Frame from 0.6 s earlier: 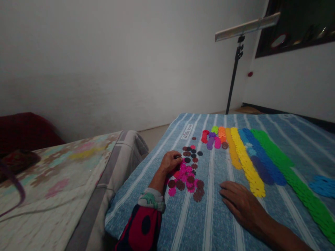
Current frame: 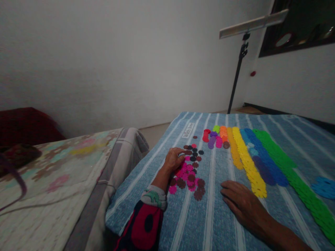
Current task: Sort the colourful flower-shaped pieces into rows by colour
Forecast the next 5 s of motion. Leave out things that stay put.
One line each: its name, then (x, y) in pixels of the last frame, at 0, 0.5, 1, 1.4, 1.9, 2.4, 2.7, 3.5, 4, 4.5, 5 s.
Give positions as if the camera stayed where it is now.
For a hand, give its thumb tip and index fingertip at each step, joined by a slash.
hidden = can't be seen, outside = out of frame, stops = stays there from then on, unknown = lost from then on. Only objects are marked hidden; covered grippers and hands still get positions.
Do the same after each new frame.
brown flower piece: hidden hidden hidden hidden (193, 161) (220, 144) (221, 145) (226, 144) stops
left hand: (184, 157)/(188, 154) (188, 159)/(186, 158) (186, 155)/(187, 157) (192, 157)/(192, 158) (194, 159)/(195, 160) (189, 155)/(191, 156) (188, 155)/(190, 157) (188, 154)/(189, 156) stops
right hand: (228, 196)/(220, 194) (228, 195)/(220, 194) (228, 195)/(220, 194) (216, 181)/(211, 181) (195, 160)/(193, 163) (220, 144)/(219, 148) (222, 144)/(220, 148) (210, 173)/(212, 166) (203, 196)/(206, 177) (203, 228)/(202, 197) (205, 246)/(202, 220)

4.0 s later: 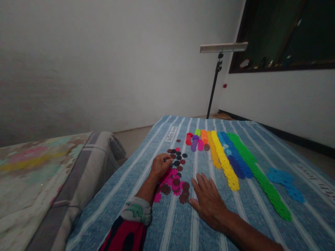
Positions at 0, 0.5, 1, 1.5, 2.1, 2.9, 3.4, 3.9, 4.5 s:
pink flower piece: hidden hidden hidden hidden hidden (175, 178) (183, 166) (202, 148) (201, 148)
left hand: (172, 159)/(173, 161) (170, 160)/(172, 161) (170, 159)/(172, 160) (164, 157)/(166, 158) (157, 156)/(157, 157) (156, 156)/(157, 158) (157, 157)/(158, 159) stops
right hand: (188, 201)/(190, 181) (189, 236)/(187, 203) outside/(188, 227) (209, 237)/(203, 214) (181, 179)/(180, 183) (175, 174)/(176, 175) (185, 164)/(181, 165) (206, 147)/(202, 149) (196, 152)/(195, 155)

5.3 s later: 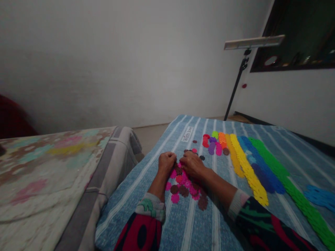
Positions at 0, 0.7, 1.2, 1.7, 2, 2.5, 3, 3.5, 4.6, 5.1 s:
pink flower piece: (180, 165) (183, 162) (183, 163) (184, 164) (185, 163) (187, 164) (206, 153) (218, 151) (219, 151) hidden
pink flower piece: hidden hidden hidden hidden hidden hidden (187, 165) (187, 165) (186, 164) (203, 153)
left hand: (175, 156)/(176, 159) (179, 157)/(179, 159) (182, 162)/(183, 160) stops
right hand: (181, 165)/(181, 166) (184, 162)/(183, 161) (184, 164)/(183, 162) (183, 167)/(183, 165) (184, 165)/(184, 165) (187, 164)/(187, 165) (203, 150)/(205, 152) (217, 147)/(220, 152) (185, 164)/(185, 161) (204, 151)/(201, 154)

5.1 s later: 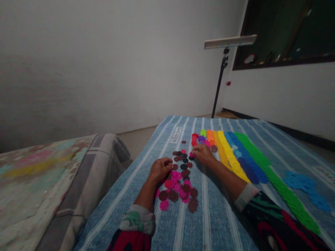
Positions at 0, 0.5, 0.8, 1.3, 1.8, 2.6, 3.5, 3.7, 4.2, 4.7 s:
pink flower piece: (192, 154) (207, 150) stops
brown flower piece: (185, 173) (185, 173) (185, 173) (185, 173) (185, 174) (214, 149) stops
right hand: (193, 152)/(191, 156) (203, 146)/(207, 148) (204, 148)/(208, 147) (188, 163)/(189, 166) (183, 174)/(185, 176) (214, 148)/(215, 151) (199, 157)/(199, 160) (189, 164)/(191, 165) (188, 164)/(190, 167) (189, 168)/(189, 170)

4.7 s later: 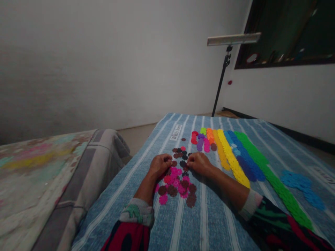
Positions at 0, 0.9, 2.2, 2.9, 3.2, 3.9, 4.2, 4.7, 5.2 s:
small reddish-brown flower piece: (188, 163) (185, 169) (215, 148) (214, 148) (214, 149) (213, 149) (213, 149) (213, 150) hidden
right hand: (188, 165)/(188, 167) (186, 169)/(187, 168) (215, 148)/(217, 150) (212, 147)/(216, 149) (210, 146)/(215, 149) (210, 148)/(214, 149) (215, 149)/(215, 150) (215, 150)/(213, 151) (190, 147)/(192, 145)

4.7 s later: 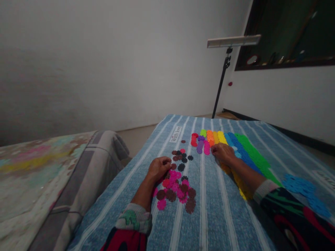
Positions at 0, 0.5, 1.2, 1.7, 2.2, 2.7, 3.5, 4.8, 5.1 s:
small brown flower piece: (183, 142) (183, 142) (182, 144) (181, 145) (173, 154) (173, 155) (213, 150) (213, 152) (213, 153)
right hand: (216, 153)/(213, 154) (190, 150)/(192, 147) unknown

